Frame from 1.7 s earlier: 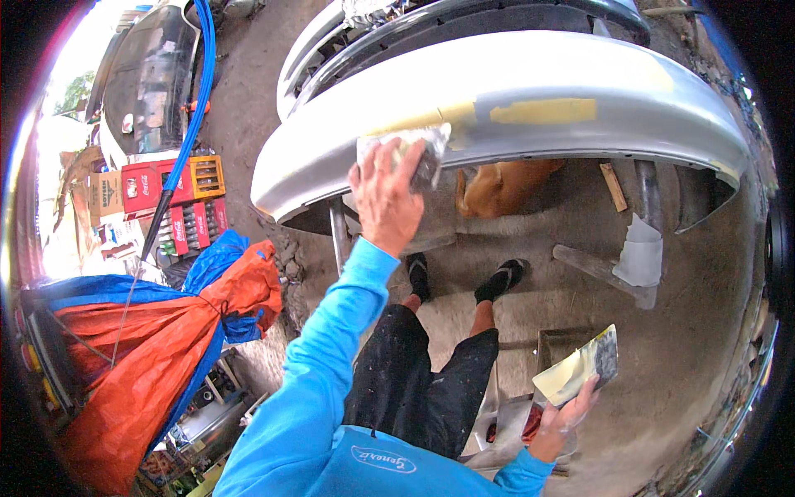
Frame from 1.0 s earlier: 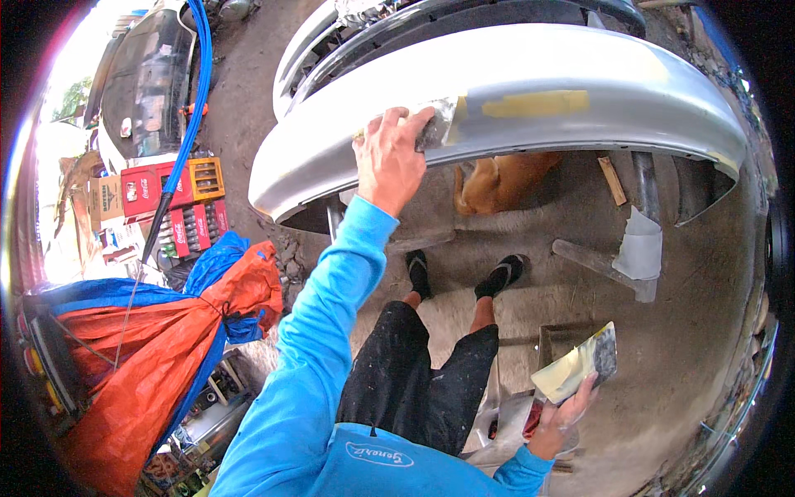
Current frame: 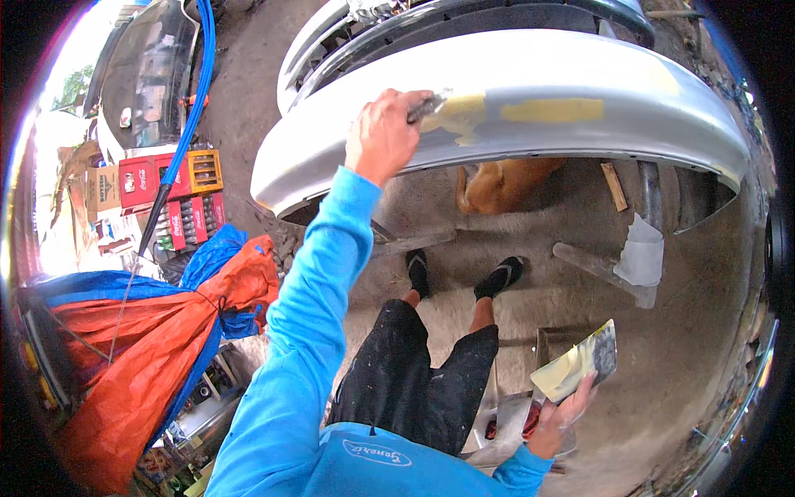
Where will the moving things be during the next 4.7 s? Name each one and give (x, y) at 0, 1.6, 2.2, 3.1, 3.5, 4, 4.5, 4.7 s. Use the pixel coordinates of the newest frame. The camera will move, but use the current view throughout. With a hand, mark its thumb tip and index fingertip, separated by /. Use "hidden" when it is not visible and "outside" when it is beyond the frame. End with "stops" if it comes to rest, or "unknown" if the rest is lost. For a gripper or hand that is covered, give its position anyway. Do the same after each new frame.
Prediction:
small metal putty spreader: (426, 108) (396, 137) (406, 162) (406, 143) (402, 163) (357, 121) (466, 323) (454, 340)
wide metal scraper with yellow filler: (576, 363) (572, 361) (571, 359) (569, 364) (571, 365) (567, 362) (531, 340) (504, 311)
left hand: (418, 118)/(428, 94) (393, 166)/(406, 121) (408, 188)/(418, 149) (405, 174)/(419, 128) (402, 187)/(411, 145) (354, 130)/(357, 113) (451, 346)/(481, 320) (441, 380)/(476, 358)
right hand: (596, 372)/(593, 356) (591, 368)/(587, 355) (590, 369)/(586, 355) (588, 373)/(585, 359) (589, 374)/(585, 359) (586, 371)/(582, 355) (551, 347)/(546, 330) (515, 329)/(506, 313)

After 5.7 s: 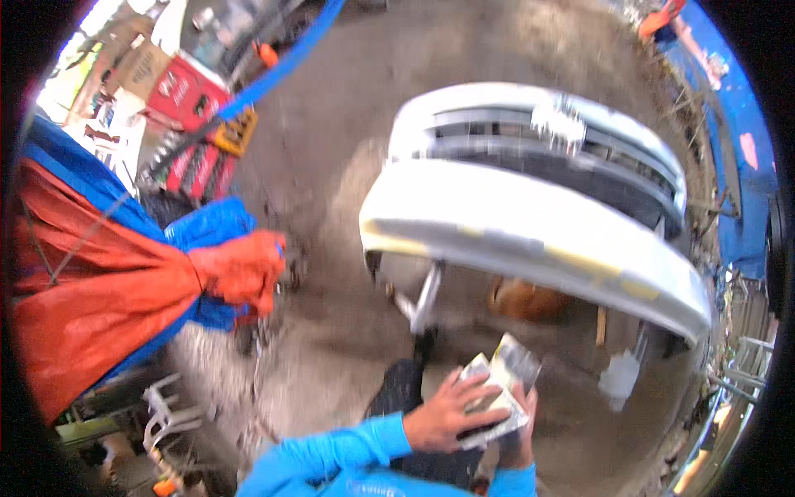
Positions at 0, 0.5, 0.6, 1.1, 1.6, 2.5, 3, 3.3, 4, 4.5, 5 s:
small metal putty spreader: (489, 403) (454, 376) (466, 382) (418, 358) (403, 263) (402, 264) (398, 263) (401, 257) (392, 256) (394, 255) (388, 253)
wide metal scraper with yellow filler: (512, 367) (530, 364) (528, 365) (553, 363) (479, 382) (476, 382) (474, 382) (469, 380) (467, 380) (459, 376) (458, 376)
left hand: (472, 436)/(507, 411) (441, 400)/(478, 380) (453, 402)/(495, 388) (405, 375)/(430, 359) (393, 278)/(421, 258) (395, 283)/(420, 260) (389, 280)/(414, 259) (393, 275)/(418, 253) (386, 274)/(406, 249) (389, 273)/(410, 248) (382, 272)/(399, 245)
right hand: (520, 383)/(512, 373) (552, 366)/(546, 353) (547, 362)/(537, 349) (584, 368)/(574, 348) (494, 381)/(494, 372) (491, 381)/(492, 373) (489, 381)/(490, 373) (483, 379)/(485, 372) (480, 378)/(484, 370) (471, 372)/(477, 366) (469, 373)/(474, 366)

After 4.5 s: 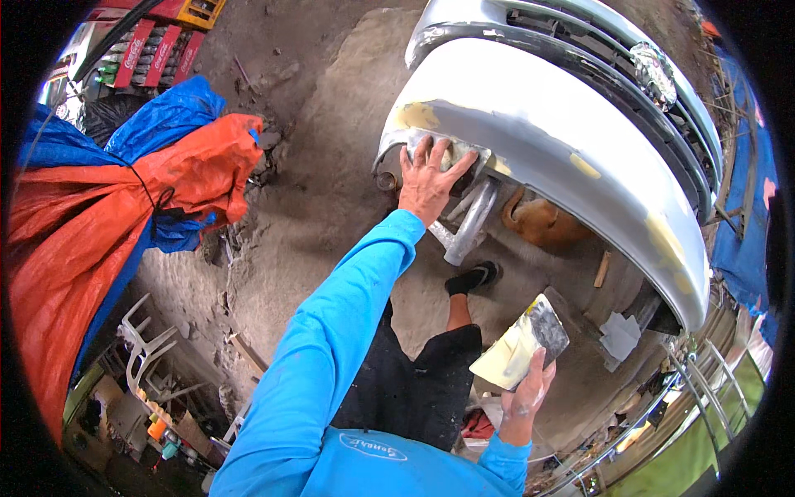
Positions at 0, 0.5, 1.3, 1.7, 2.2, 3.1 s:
small metal putty spreader: (447, 158) (436, 153) (438, 171) (427, 152) (434, 154) (419, 225)
left hand: (432, 180)/(475, 154) (421, 175)/(458, 146) (423, 192)/(463, 172) (415, 174)/(446, 146) (420, 177)/(456, 149) (390, 228)/(426, 217)

